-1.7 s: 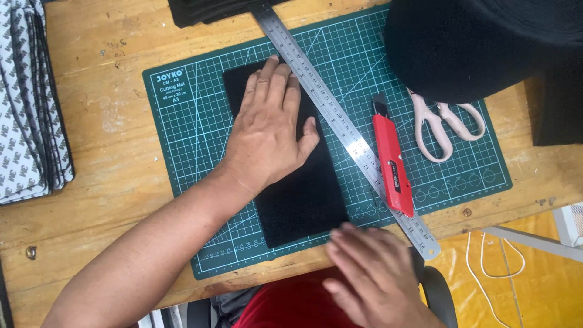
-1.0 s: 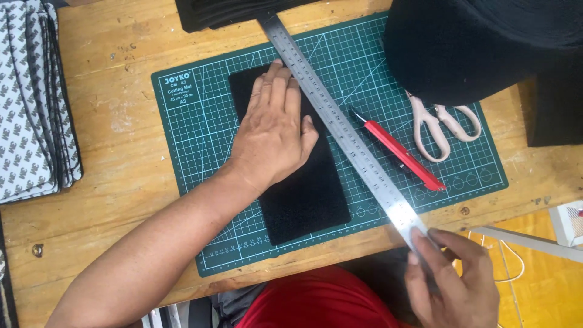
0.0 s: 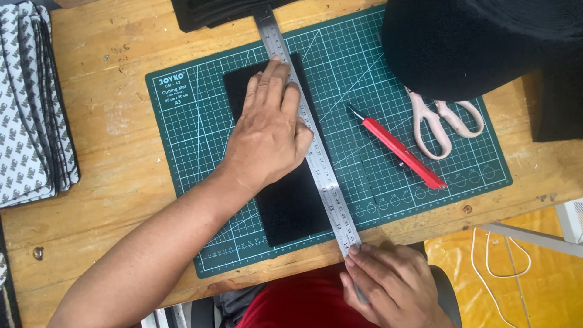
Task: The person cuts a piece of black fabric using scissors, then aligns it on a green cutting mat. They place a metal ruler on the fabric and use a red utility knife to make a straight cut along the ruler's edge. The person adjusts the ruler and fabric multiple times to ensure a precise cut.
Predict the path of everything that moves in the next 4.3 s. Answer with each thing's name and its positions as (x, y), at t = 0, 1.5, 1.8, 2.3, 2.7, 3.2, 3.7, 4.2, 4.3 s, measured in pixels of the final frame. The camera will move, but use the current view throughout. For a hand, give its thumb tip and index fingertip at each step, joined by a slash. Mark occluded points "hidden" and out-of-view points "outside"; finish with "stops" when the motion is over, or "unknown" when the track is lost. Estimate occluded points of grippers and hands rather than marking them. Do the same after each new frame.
metal ruler: (316, 156) (319, 170) (319, 170) (319, 167) stops
left hand: (300, 125)/(296, 92) (308, 123)/(300, 77) (310, 123)/(302, 78) (312, 122)/(303, 78) stops
right hand: (341, 273)/(347, 262) (325, 311)/(338, 294) (327, 314)/(334, 289) (334, 316)/(335, 282) (340, 310)/(338, 281) (349, 284)/(339, 271) (353, 275)/(328, 245) (354, 271)/(328, 243) (354, 271)/(328, 243)

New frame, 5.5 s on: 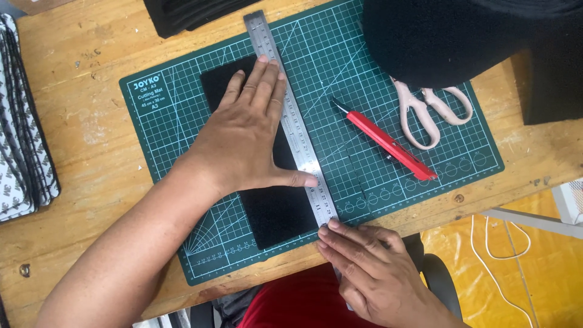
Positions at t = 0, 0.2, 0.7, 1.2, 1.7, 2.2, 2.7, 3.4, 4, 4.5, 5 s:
right hand: (344, 272)/(317, 243) (344, 271)/(317, 242) (346, 273)/(318, 243) (346, 275)/(316, 243) (341, 272)/(314, 243) (309, 263)/(294, 235) (312, 268)/(283, 236) (313, 268)/(285, 235) (311, 269)/(285, 235) (309, 273)/(286, 235) (304, 255)/(275, 227)

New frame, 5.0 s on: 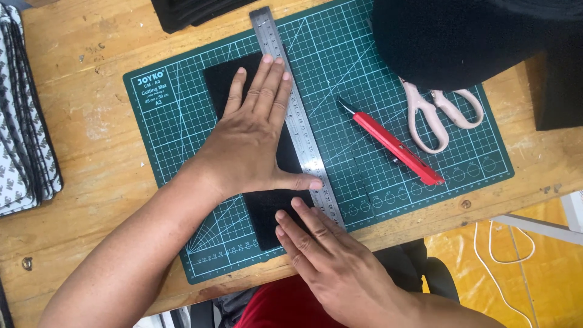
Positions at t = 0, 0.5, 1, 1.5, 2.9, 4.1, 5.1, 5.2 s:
right hand: (304, 259)/(276, 229) (307, 257)/(277, 230) (308, 259)/(277, 231) (302, 271)/(277, 237) (333, 281)/(324, 249) (336, 257)/(320, 227) (344, 230)/(319, 207) (344, 233)/(318, 208)

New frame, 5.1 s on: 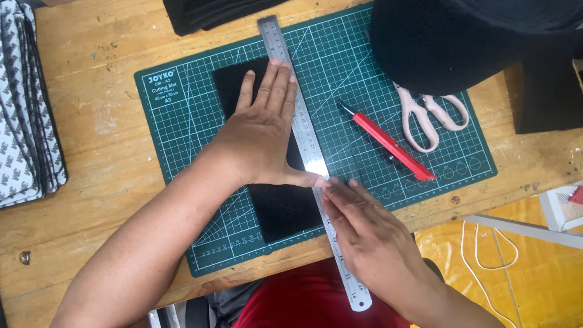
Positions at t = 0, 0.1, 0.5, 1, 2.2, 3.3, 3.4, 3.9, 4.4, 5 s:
red utility knife: (388, 143) (388, 143) (388, 143) (388, 143) (345, 110) (309, 97) (308, 97) (308, 102) (316, 118) (311, 100)
left hand: (325, 192)/(297, 78) (321, 183)/(298, 79) (317, 138)/(296, 85) (318, 133)/(295, 87) (308, 131)/(296, 84) (300, 136)/(293, 87) (300, 137)/(293, 86) (303, 135)/(293, 85) stops
right hand: (344, 223)/(321, 199) (345, 225)/(321, 199) (342, 231)/(323, 203) (341, 227)/(321, 201) (341, 134)/(357, 97) (298, 112)/(305, 67) (298, 112)/(304, 68) (299, 120)/(303, 73) (304, 139)/(308, 90) (304, 118)/(313, 71)

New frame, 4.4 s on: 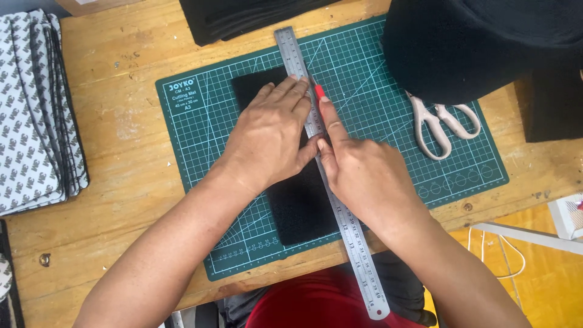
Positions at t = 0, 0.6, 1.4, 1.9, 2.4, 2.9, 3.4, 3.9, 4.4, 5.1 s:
red utility knife: (332, 125) (326, 107) (325, 107) (323, 108) (330, 117) (326, 111) (325, 114) (333, 134) (346, 174) (355, 199)
right hand: (320, 144)/(325, 98) (321, 124)/(330, 79) (319, 122)/(326, 77) (316, 126)/(320, 80) (324, 131)/(332, 88) (320, 124)/(328, 79) (320, 131)/(323, 86) (325, 157)/(328, 110) (337, 198)/(340, 147) (349, 238)/(366, 193)

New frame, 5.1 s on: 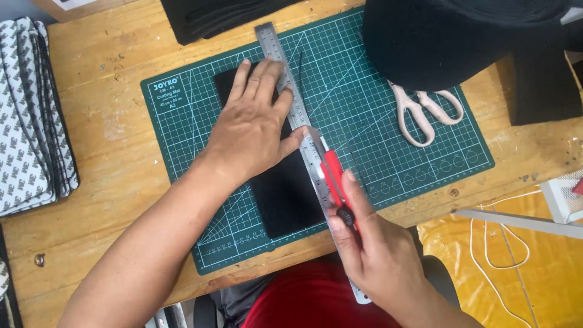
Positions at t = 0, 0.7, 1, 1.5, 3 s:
red utility knife: (338, 187) (334, 195) (349, 166) (334, 159) (330, 159)
left hand: (309, 133)/(290, 90) (320, 169)/(295, 98) (322, 167)/(295, 99) (322, 167)/(296, 106) (321, 166)/(309, 125)
right hand: (334, 226)/(348, 180) (334, 230)/(348, 185) (343, 196)/(354, 148) (327, 181)/(338, 133) (322, 179)/(332, 132)

